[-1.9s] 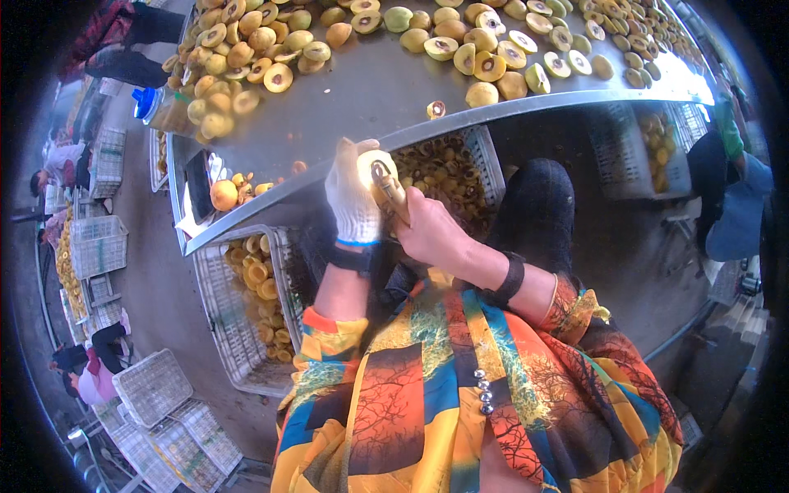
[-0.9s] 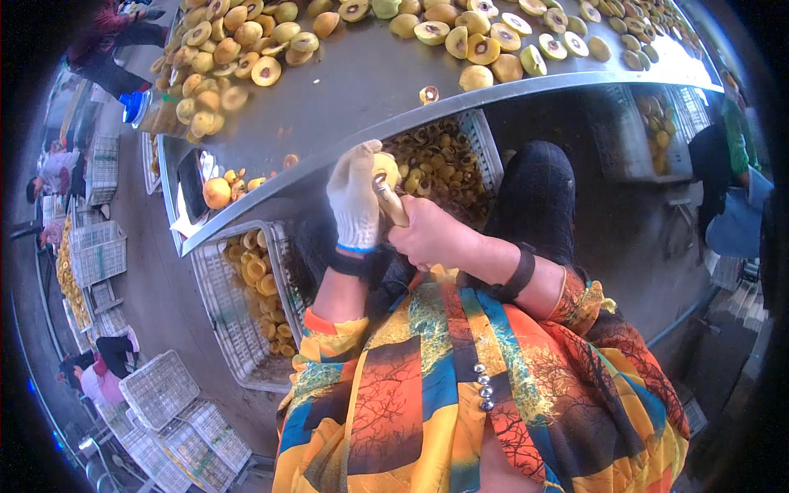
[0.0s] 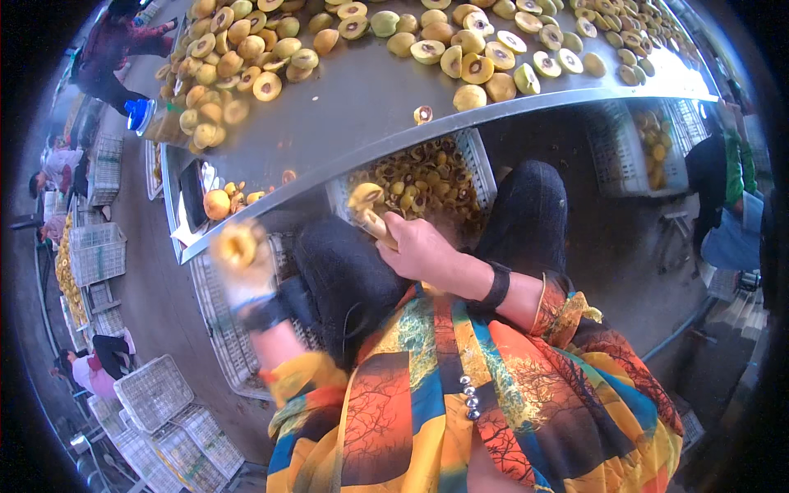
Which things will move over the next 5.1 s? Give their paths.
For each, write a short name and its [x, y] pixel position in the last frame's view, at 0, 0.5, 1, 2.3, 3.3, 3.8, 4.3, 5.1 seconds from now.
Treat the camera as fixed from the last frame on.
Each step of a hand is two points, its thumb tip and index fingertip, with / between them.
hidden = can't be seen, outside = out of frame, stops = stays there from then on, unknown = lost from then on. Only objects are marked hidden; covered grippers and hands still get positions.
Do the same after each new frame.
wooden-handled pitting knife: [375, 224] [416, 205] [491, 130] [400, 207] [392, 236] [457, 199] [471, 132] [403, 210]
yellow peach half: [428, 52] [428, 52] [451, 111] [389, 180] hidden hidden hidden hidden
yellow peach half: [477, 68] [477, 68] [477, 68] [477, 68] [477, 68] [464, 106] [446, 157] [381, 199]
left hand: [224, 226]/[236, 222] [423, 55]/[396, 45] [439, 101]/[445, 94] [354, 159]/[378, 155] [239, 245]/[224, 244] [479, 79]/[460, 71] [448, 181]/[432, 143] [337, 154]/[388, 174]
right hand: [384, 242]/[389, 233] [425, 226]/[438, 216] [469, 145]/[481, 127] [400, 235]/[411, 228] [417, 257]/[414, 246] [458, 225]/[474, 216] [457, 151]/[446, 154] [423, 233]/[430, 219]

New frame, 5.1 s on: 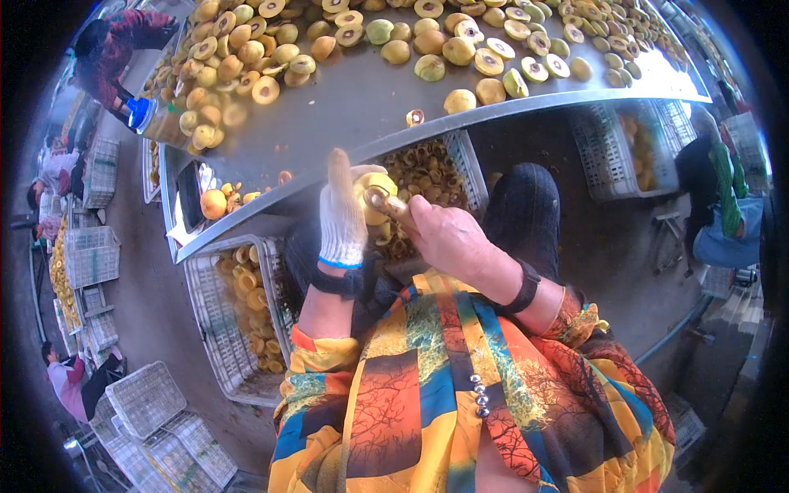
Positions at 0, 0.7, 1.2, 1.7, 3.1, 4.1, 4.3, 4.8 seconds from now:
wooden-handled pitting knife: [396, 208] [385, 217] [371, 230] [397, 233] [387, 195] [401, 240] [401, 239] [436, 208]
yellow peach half: [375, 196] [375, 186] [350, 189] hidden hidden hidden hidden hidden
yellow peach half: [460, 102] [460, 102] [460, 102] [460, 102] [363, 177] [258, 236] hidden hidden
left hand: [333, 152]/[381, 173] [345, 161]/[366, 160] [317, 160]/[349, 166] [287, 165]/[275, 157] [339, 148]/[355, 149] [247, 205]/[259, 208] [250, 211]/[235, 208] [441, 82]/[429, 64]
right hand: [416, 231]/[422, 217] [388, 238]/[394, 226] [372, 259]/[374, 256] [416, 247]/[415, 240] [401, 219]/[411, 205] [425, 257]/[423, 250] [415, 247]/[416, 241] [445, 225]/[454, 220]

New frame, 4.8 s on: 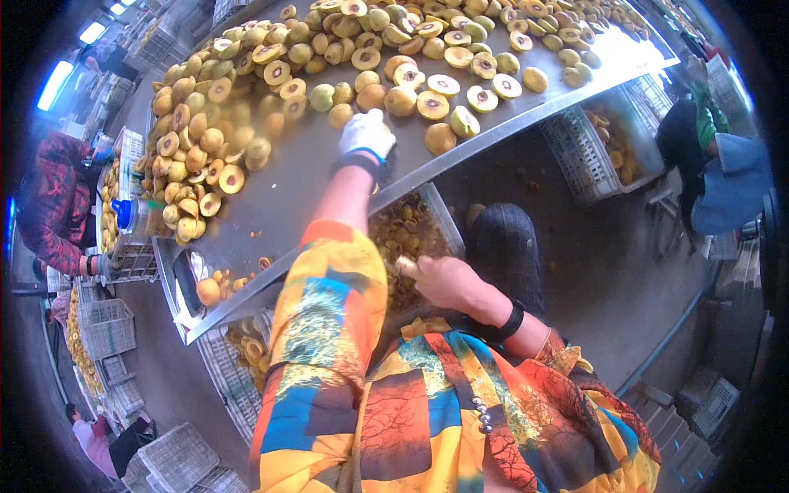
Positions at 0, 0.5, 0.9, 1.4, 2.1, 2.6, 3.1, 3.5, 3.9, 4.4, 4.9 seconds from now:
wooden-handled pitting knife: [408, 267] [372, 245] [367, 272] [360, 293] [444, 109] [462, 97] [381, 186] [364, 256] [364, 264] [358, 275] [348, 300]
greenish-yellow peach half: [374, 120] [344, 241] [350, 256] [348, 266] hidden hidden hidden hidden hidden hidden hidden
greenish-yellow peach half: [465, 121] [465, 121] [465, 121] [465, 121] [463, 120] [461, 119] [349, 215] [335, 254] [336, 258] [335, 269] [330, 280]
left hand: [392, 136]/[378, 119] [304, 223]/[335, 213] [313, 233]/[346, 234] [314, 237]/[342, 243] [232, 370]/[229, 373] [309, 264]/[298, 248] [346, 206]/[339, 186] [300, 242]/[324, 225] [308, 256]/[320, 231] [318, 261]/[321, 239] [306, 259]/[320, 255]
right hand: [420, 282]/[428, 275] [382, 268]/[394, 257] [387, 298]/[389, 286] [367, 323]/[369, 318] [444, 127]/[455, 125] [452, 111]/[468, 119] [378, 191]/[387, 209] [364, 274]/[391, 267] [361, 282]/[386, 278] [355, 293]/[379, 290] [343, 316]/[365, 314]

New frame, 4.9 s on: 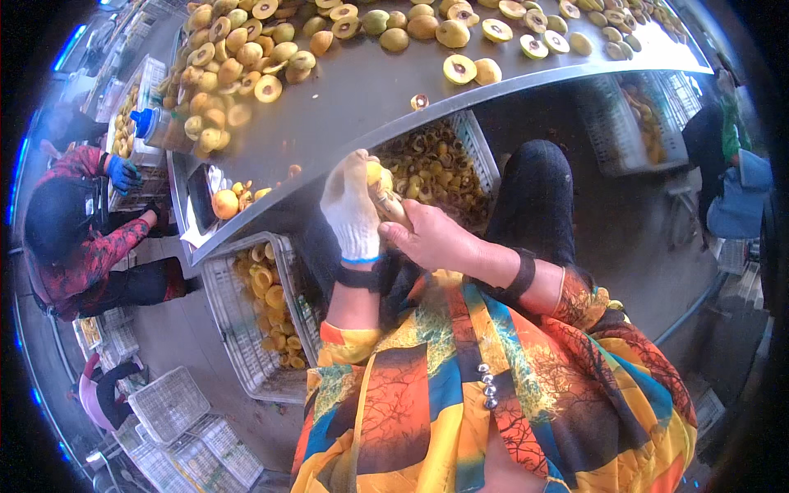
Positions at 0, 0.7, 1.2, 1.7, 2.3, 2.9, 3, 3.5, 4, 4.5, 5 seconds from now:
wooden-handled pitting knife: [391, 207] [389, 212] [391, 216] [403, 238] [475, 197] [458, 122] [448, 124] [400, 180] [395, 208] [390, 204] [384, 218]
greenish-yellow peach half: [377, 179] [378, 185] [382, 190] [256, 264] hidden hidden hidden hidden hidden hidden hidden
yellow peach half: [459, 69] [459, 69] [459, 69] [459, 69] [447, 103] [433, 144] [416, 151] [377, 166] [372, 185] [373, 177] [369, 186]
left hand: [352, 156]/[365, 157] [363, 152]/[381, 162] [370, 155]/[388, 163] [231, 248]/[242, 247] [473, 73]/[466, 72] [443, 164]/[421, 107] [414, 151]/[394, 116] [334, 148]/[360, 134] [329, 155]/[366, 151] [334, 166]/[362, 152] [331, 162]/[362, 162]
right hand: [385, 221]/[405, 227] [388, 242]/[394, 241] [388, 246]/[397, 243] [409, 256]/[418, 240] [470, 217]/[482, 206] [438, 144]/[435, 134] [431, 152]/[420, 149] [399, 207]/[422, 194] [397, 229]/[414, 215] [390, 229]/[407, 216] [383, 240]/[393, 225]

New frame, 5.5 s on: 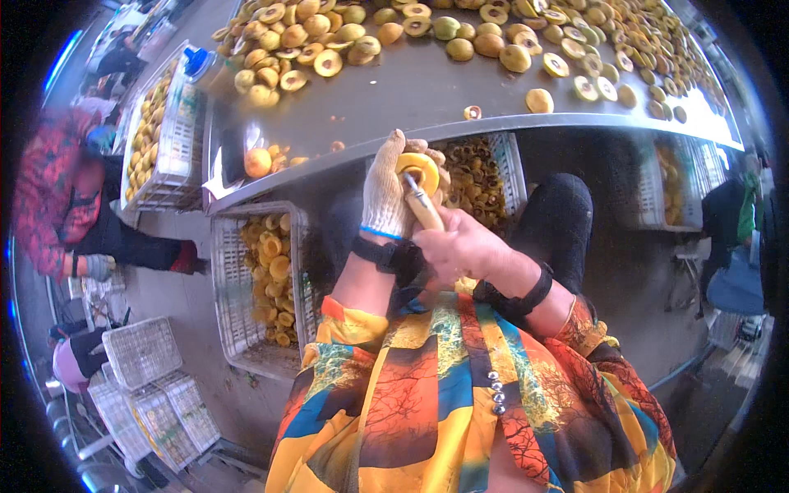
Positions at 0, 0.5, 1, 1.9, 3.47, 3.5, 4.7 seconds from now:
wooden-handled pitting knife: [423, 207] [437, 202] [447, 199] [641, 88] [517, 25] [505, 26] [475, 166]
yellow peach half: [417, 174] [237, 276] hidden hidden hidden hidden hidden
heap of peach halves: hidden hidden [517, 28] [517, 28] [490, 74] [483, 79] [433, 76]
left hand: [394, 133]/[421, 150] [213, 258]/[223, 257] [233, 215]/[234, 210] [370, 49]/[357, 36] [486, 10]/[478, 15] [479, 14]/[472, 19] [411, 168]/[427, 147]
right hand: [416, 236]/[420, 235] [449, 233]/[441, 222] [452, 221]/[463, 211] [631, 90]/[639, 94] [511, 36]/[512, 25] [505, 39]/[505, 28] [444, 186]/[438, 175]

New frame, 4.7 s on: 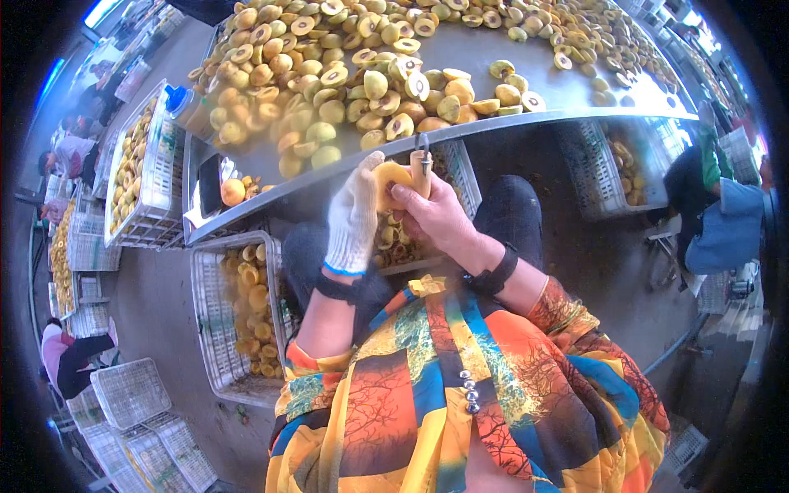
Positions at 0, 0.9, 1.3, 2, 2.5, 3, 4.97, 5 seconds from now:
wooden-handled pitting knife: [422, 169] [390, 228] [384, 242] [401, 223] [396, 213] [376, 211] hidden hidden
yellow peach half: [392, 185] [377, 205] [380, 218] hidden hidden hidden hidden hidden
yellow peach half: [291, 163] [291, 163] [291, 163] [288, 161] [286, 159] [354, 196] hidden hidden
left hand: [362, 173]/[379, 158] [352, 182]/[372, 188] [356, 182]/[383, 196] [295, 168]/[274, 162] [277, 145]/[286, 142] [324, 182]/[347, 175] [300, 172]/[278, 162] [314, 165]/[292, 154]
right hand: [395, 189]/[391, 183] [393, 250]/[409, 243] [386, 242]/[389, 270] [404, 247]/[413, 237] [387, 230]/[402, 216] [374, 226]/[394, 220] [381, 243]/[395, 236] [380, 243]/[393, 235]

